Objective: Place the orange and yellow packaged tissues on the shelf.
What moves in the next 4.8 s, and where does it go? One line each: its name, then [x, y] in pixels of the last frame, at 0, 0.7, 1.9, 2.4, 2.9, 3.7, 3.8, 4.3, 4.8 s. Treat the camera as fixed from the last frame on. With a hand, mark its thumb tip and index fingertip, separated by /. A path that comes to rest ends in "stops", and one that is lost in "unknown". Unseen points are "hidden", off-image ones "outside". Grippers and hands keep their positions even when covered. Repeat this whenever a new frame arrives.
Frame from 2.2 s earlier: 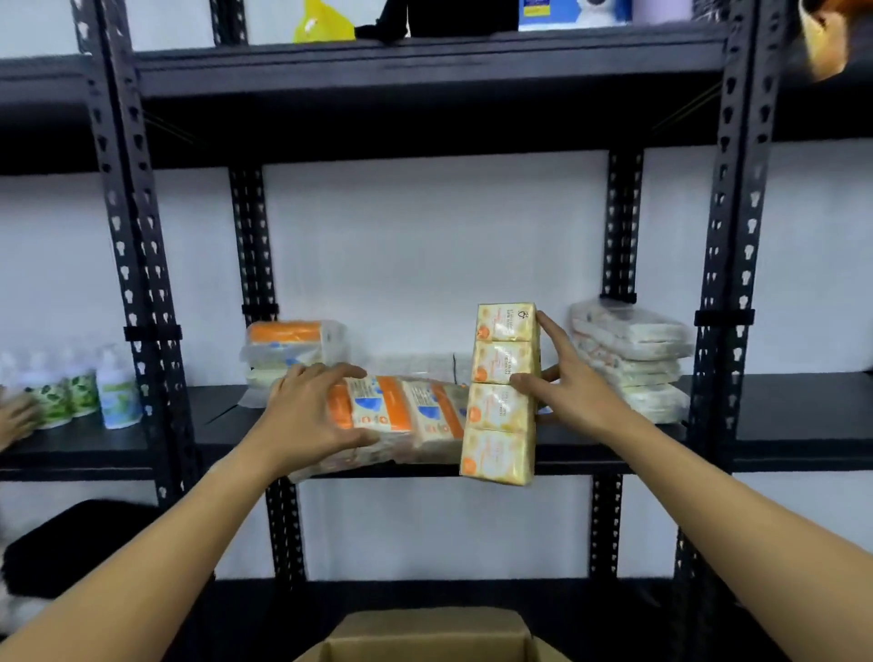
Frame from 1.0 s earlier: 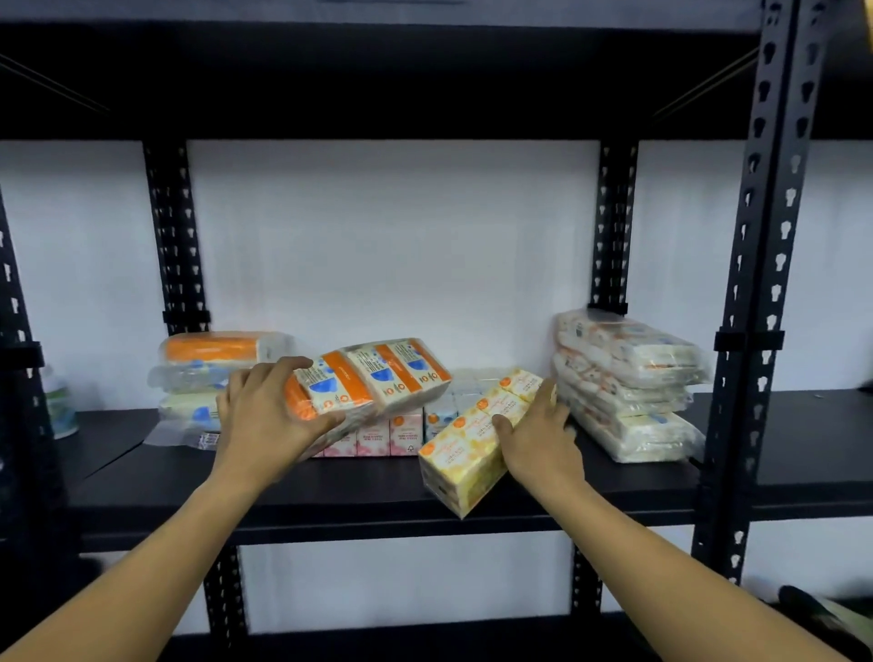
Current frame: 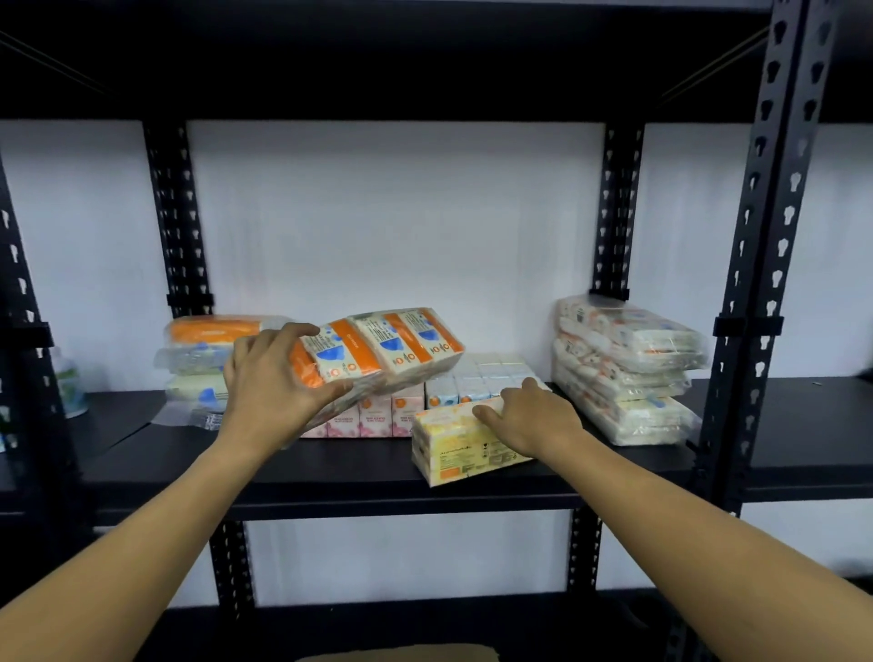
orange and white tissue multipack: [375, 355] [504, 273] [622, 290] [629, 293] [634, 297] stops
yellow tissue multipack: [477, 440] [518, 428] [518, 428] [518, 428] [518, 428] [518, 428] [518, 428] [481, 443] [496, 419]
left hand: [347, 379]/[313, 329] [492, 298]/[447, 260] [618, 297]/[592, 274] [621, 304]/[608, 307] [597, 325]/[603, 298] [476, 358]/[483, 346] [473, 384]/[469, 369] [452, 454]/[432, 403] [445, 447]/[440, 388]
right hand: [477, 405]/[507, 401] [543, 263]/[552, 283] [637, 273]/[638, 277] [610, 288]/[633, 283] [623, 286]/[641, 283] [538, 360]/[536, 331] [530, 386]/[531, 357] [529, 417]/[533, 394] [533, 437]/[568, 377]

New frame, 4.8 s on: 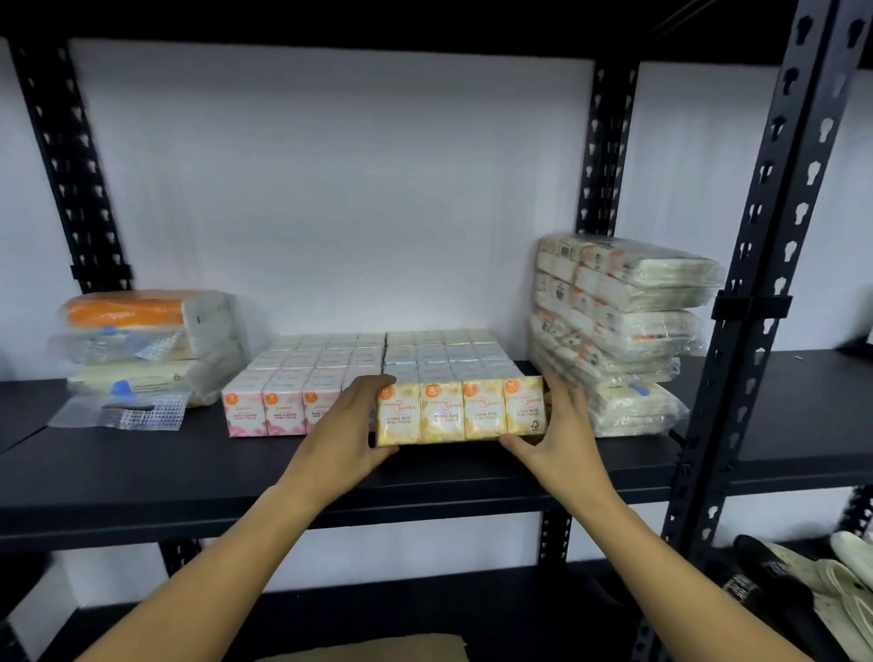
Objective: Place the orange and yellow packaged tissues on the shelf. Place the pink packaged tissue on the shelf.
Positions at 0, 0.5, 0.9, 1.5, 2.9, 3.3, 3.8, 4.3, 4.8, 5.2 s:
yellow tissue multipack: [461, 410] [458, 429] [458, 426] [468, 424] [473, 398] stops
left hand: [399, 449]/[394, 381] [404, 448]/[404, 408] [398, 443]/[399, 403] [403, 441]/[403, 402] outside outside outside outside outside outside
right hand: [501, 435]/[542, 365] [509, 447]/[517, 399] [517, 438]/[516, 396] [527, 434]/[523, 398] outside outside outside outside outside outside

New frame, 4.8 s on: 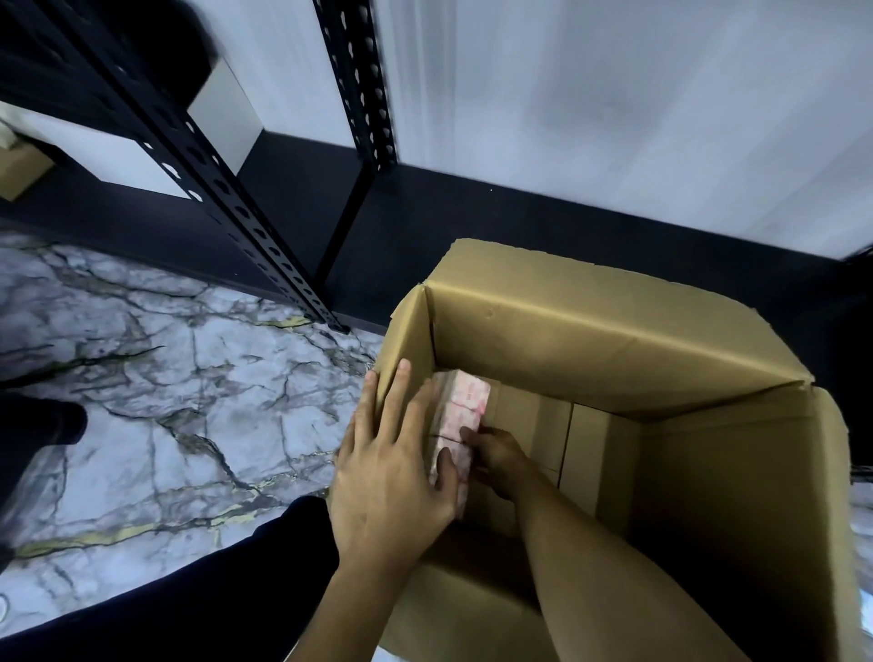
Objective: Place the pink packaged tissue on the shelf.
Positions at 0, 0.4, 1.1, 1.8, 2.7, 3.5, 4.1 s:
pink tissue multipack: [457, 437] [444, 422] [516, 444] [856, 382] hidden outside outside
left hand: [448, 455]/[428, 387] [430, 453]/[429, 390] [417, 447]/[419, 382] unknown
right hand: [463, 437]/[456, 434] [440, 435]/[453, 431] [541, 440]/[549, 426] unknown

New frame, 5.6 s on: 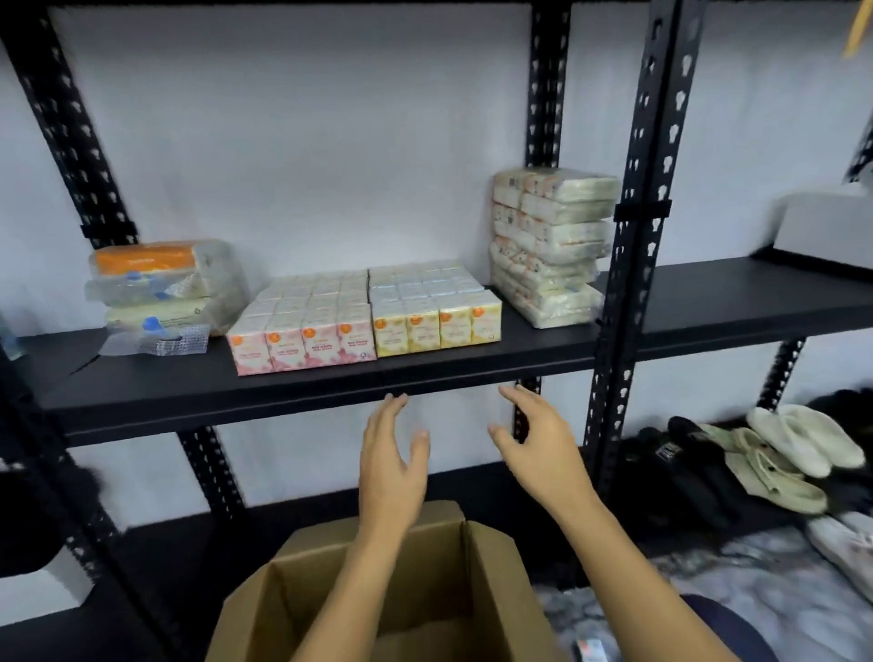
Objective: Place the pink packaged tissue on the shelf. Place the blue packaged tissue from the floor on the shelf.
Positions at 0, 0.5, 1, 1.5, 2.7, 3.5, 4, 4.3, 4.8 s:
blue pocket tissue packet: hidden outside outside outside [574, 655] [567, 548] [486, 483] [375, 438] [152, 340]
blue pocket tissue packet: [591, 650] [591, 650] [591, 650] [591, 650] hidden [606, 577] [553, 485] [464, 433] [274, 334]
blue pocket tissue packet: hidden hidden outside outside [647, 661] [592, 570] [533, 477] [439, 426] [245, 337]
left hand: [422, 429]/[406, 394] [582, 535]/[576, 513] [597, 654]/[588, 632] outside outside/[568, 629] [563, 570]/[557, 523] [489, 514]/[474, 457] [382, 470]/[371, 411] [178, 368]/[151, 316]
right hand: [491, 424]/[501, 385] [614, 536]/[628, 520] outside/[638, 658] [596, 661]/[614, 644] [624, 658]/[661, 648] [581, 581]/[608, 560] [528, 504]/[548, 461] [438, 459]/[451, 404] [253, 368]/[251, 306]

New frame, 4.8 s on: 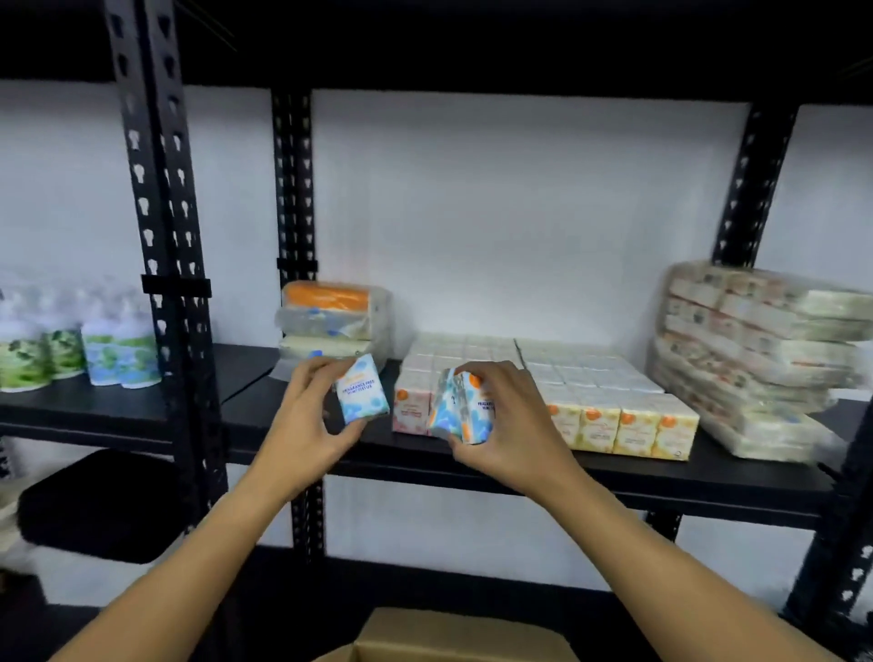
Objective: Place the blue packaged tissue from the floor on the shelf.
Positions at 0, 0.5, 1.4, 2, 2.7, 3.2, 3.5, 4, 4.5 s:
blue pocket tissue packet: [362, 389] [330, 379] [340, 393] stops
blue pocket tissue packet: [475, 408] [387, 335] [364, 367] [364, 377] [343, 353] [316, 412] [322, 414] stops
blue pocket tissue packet: [446, 405] [372, 341] [367, 391] [368, 398] [360, 393] hidden hidden hidden [365, 397]
left hand: [364, 419]/[354, 361] [327, 395]/[323, 350] [333, 401]/[336, 378] [332, 398]/[336, 375] [295, 374]/[311, 362] [286, 379]/[307, 367] [291, 385]/[317, 374] [291, 386]/[318, 375] [336, 395]/[340, 384]
right hand: [447, 441]/[457, 373] [372, 369]/[375, 317] [365, 394]/[359, 356] [363, 403]/[363, 365] [319, 367]/[353, 341] [291, 435]/[321, 390] [325, 428]/[323, 390] [317, 425]/[323, 391] [368, 393]/[369, 397]

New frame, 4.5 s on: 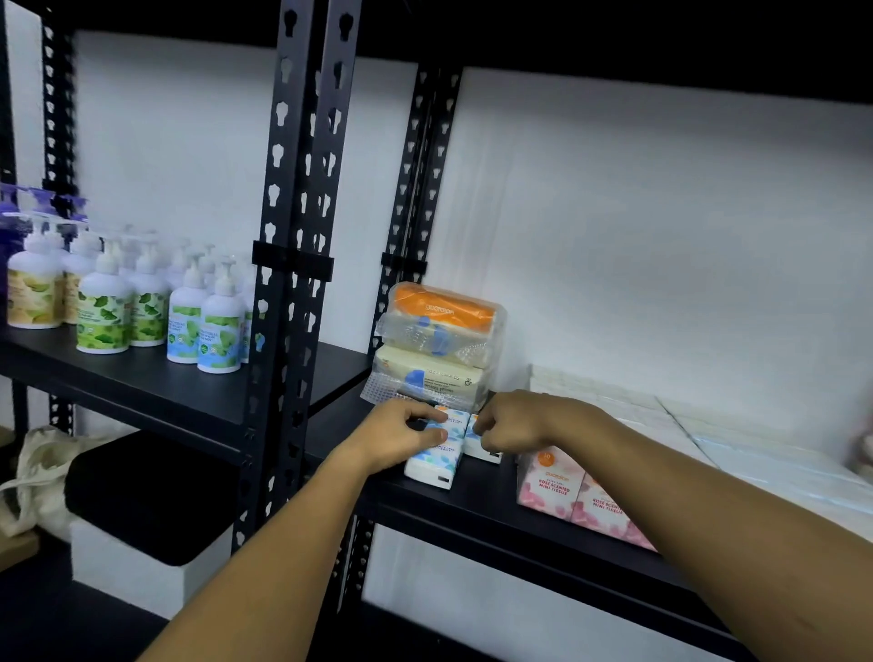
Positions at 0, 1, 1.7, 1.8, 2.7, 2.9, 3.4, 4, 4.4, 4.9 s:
left hand: [446, 432]/[449, 417] [436, 391]/[444, 385] outside outside outside outside outside outside outside outside
right hand: [491, 440]/[484, 441] [541, 428]/[518, 404] outside outside outside outside outside outside outside outside

